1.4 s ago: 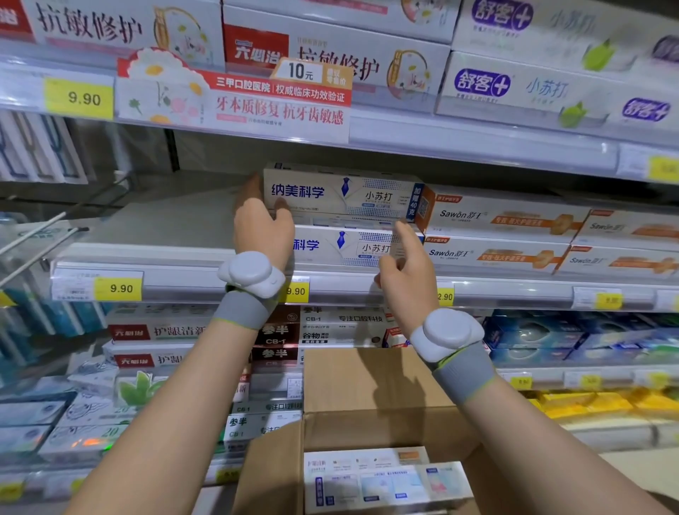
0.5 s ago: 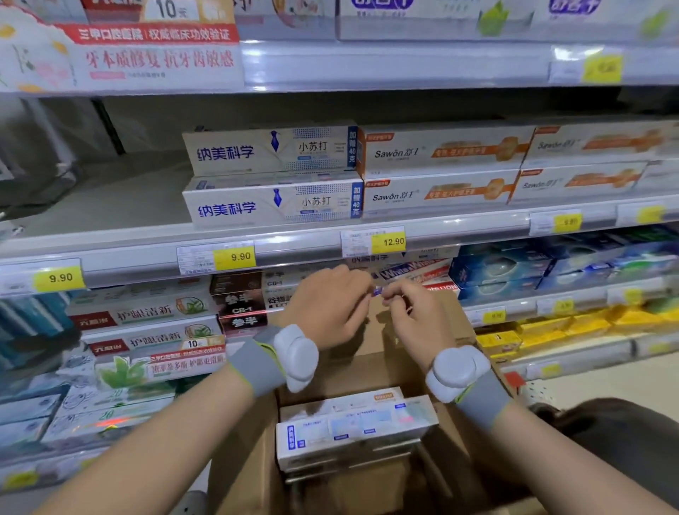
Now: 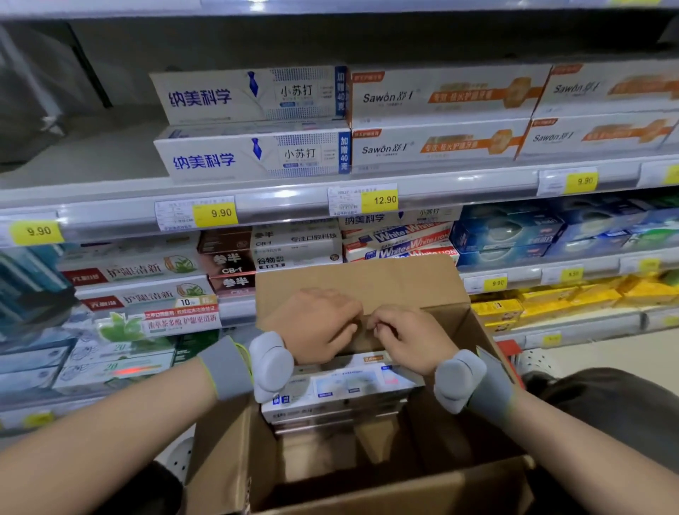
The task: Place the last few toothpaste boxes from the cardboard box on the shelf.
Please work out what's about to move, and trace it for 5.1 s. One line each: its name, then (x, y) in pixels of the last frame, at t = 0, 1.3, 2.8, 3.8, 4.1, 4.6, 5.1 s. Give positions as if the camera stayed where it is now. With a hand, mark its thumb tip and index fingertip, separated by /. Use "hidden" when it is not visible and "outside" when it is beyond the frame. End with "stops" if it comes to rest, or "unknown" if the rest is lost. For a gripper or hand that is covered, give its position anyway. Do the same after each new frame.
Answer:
white and blue toothpaste box: (342, 390) (352, 377) (240, 166) (211, 104) (228, 99) (247, 94) (244, 98)
left hand: (362, 320)/(361, 313) (342, 390)/(331, 363) (222, 185)/(135, 130) (181, 151)/(104, 105) (189, 151)/(126, 105) (203, 159)/(150, 107) (229, 179)/(197, 110)
right hand: (378, 325)/(367, 329) (359, 389)/(363, 359) (259, 174)/(293, 153) (228, 94)/(247, 62) (250, 95)/(256, 62) (275, 104)/(280, 59) (306, 149)/(300, 94)

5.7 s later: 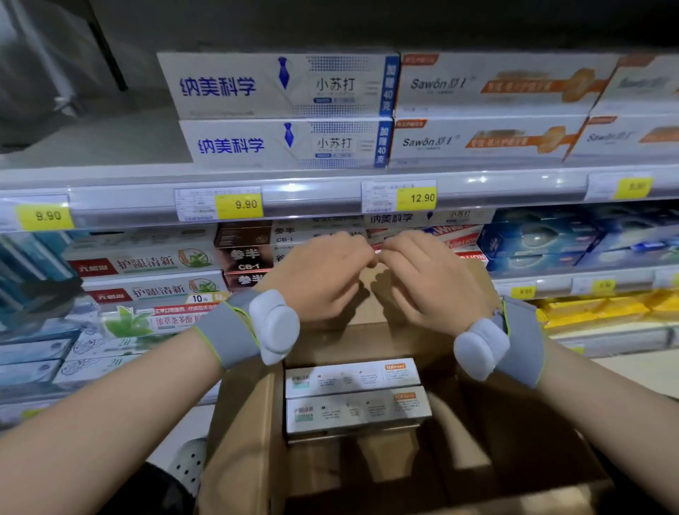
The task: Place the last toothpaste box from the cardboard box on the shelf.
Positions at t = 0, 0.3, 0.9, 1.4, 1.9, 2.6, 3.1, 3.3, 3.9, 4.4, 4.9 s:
white toothpaste box with red logo and green leaf: (358, 411) (358, 411) (358, 411) (367, 408) (367, 408) (371, 395) (377, 356) (377, 332) (321, 232) (196, 168) (28, 163)
left hand: (356, 275)/(365, 264) (378, 325)/(374, 328) (378, 371)/(372, 366) (381, 414)/(374, 380) (385, 420)/(379, 385) (386, 410)/(379, 374) (414, 357)/(411, 310) (420, 325)/(412, 283) (281, 197)/(250, 171) (69, 101)/(90, 115) outside
right hand: (392, 277)/(385, 256) (408, 331)/(409, 328) (405, 368)/(409, 370) (399, 380)/(402, 386) (396, 387)/(396, 385) (389, 375)/(394, 392) (425, 317)/(417, 325) (443, 292)/(422, 300) (425, 197)/(404, 205) (291, 135)/(267, 154) (69, 132)/(118, 117)

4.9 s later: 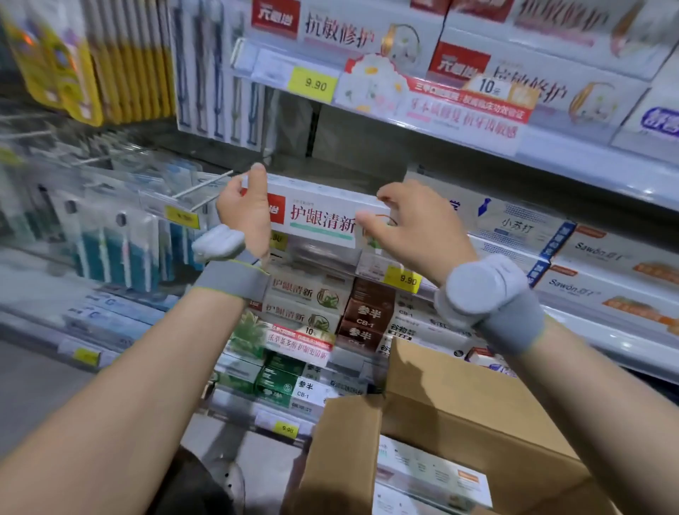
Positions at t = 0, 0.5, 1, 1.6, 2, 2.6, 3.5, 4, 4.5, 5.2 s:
white toothpaste box with red logo and green leaf: (316, 212) (299, 188) (312, 198) (321, 193) stops
white toothpaste box with red logo and green leaf: (433, 474) (433, 474) (433, 474) (433, 474) (433, 474) (433, 474) (433, 474) (433, 474) (423, 472) (417, 481)
left hand: (255, 163)/(264, 189) (242, 147)/(247, 158) (272, 188)/(258, 166) (282, 192)/(269, 169) (290, 202)/(280, 175) (355, 251)/(360, 247) (453, 419)/(448, 419) (436, 469)/(446, 459) (411, 480)/(416, 454) (399, 471)/(406, 454)
right hand: (357, 206)/(375, 202) (317, 184)/(337, 175) (325, 196)/(347, 207) (336, 197)/(344, 188) (342, 194)/(349, 181) (382, 265)/(376, 254) (496, 457)/(483, 445) (460, 468)/(448, 450) (451, 494)/(446, 461) (438, 507)/(434, 463)

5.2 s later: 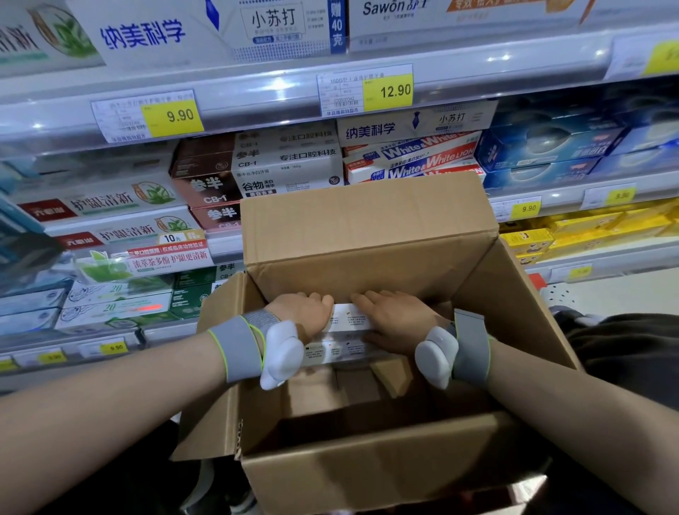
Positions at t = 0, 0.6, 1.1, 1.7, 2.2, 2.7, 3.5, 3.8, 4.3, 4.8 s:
white toothpaste box with red logo and green leaf: (343, 319) (346, 319) (344, 281) (262, 188) (136, 109) (16, 50) outside outside (16, 53) (24, 49)
left hand: (312, 322)/(320, 303) (337, 314)/(335, 291) (333, 285)/(325, 264) (231, 181)/(231, 147) (68, 94)/(71, 65) outside outside outside outside outside
right hand: (358, 332)/(351, 297) (352, 316)/(355, 300) (347, 285)/(353, 263) (239, 182)/(261, 169) (62, 95)/(113, 71) outside outside outside outside (42, 62)/outside

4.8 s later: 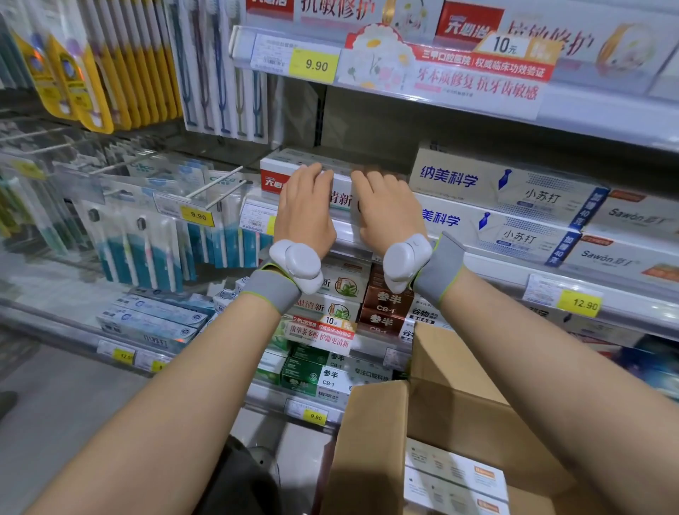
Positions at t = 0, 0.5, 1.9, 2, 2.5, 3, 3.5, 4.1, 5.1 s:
white toothpaste box with red logo and green leaf: (454, 498) (454, 498) (454, 498) (454, 498) (470, 505) outside (472, 495) (500, 451) (432, 289)
left hand: (317, 205)/(326, 168) (354, 225)/(361, 207) (504, 439)/(496, 424) (495, 460)/(486, 438) (442, 505)/(445, 469) (442, 484)/(434, 475) (464, 504)/(460, 478) (505, 454)/(489, 414) (427, 274)/(414, 262)
right hand: (368, 209)/(358, 176) (387, 259)/(376, 222) (501, 464)/(500, 461) (499, 478)/(498, 467) (481, 505)/(479, 480) outside/(477, 503) (473, 508)/(472, 481) (494, 454)/(500, 439) (430, 283)/(451, 279)

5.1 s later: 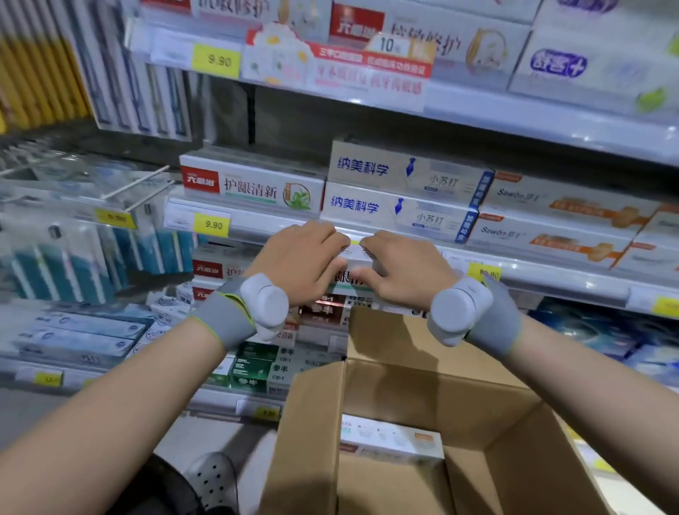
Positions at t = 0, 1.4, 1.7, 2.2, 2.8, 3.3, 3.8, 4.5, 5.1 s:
white toothpaste box with red logo and green leaf: (352, 270) (260, 139) (266, 140) (270, 143) (269, 141) (257, 138) (257, 138) (257, 138) hidden
white toothpaste box with red logo and green leaf: (390, 440) (390, 440) (390, 440) (390, 440) (390, 440) (390, 440) (390, 440) (390, 440) (404, 437)
left hand: (344, 256)/(337, 247) (246, 181)/(230, 137) (252, 186)/(243, 153) (253, 188)/(243, 153) (271, 204)/(269, 160) (319, 233)/(326, 200) (393, 303)/(388, 298) (424, 402)/(415, 400) (388, 447)/(386, 424)
right hand: (349, 265)/(369, 259) (261, 134)/(280, 140) (274, 137)/(280, 126) (278, 138)/(282, 119) (284, 155)/(281, 129) (367, 222)/(358, 218) (427, 319)/(423, 316) (452, 411)/(450, 412) (428, 450)/(425, 437)

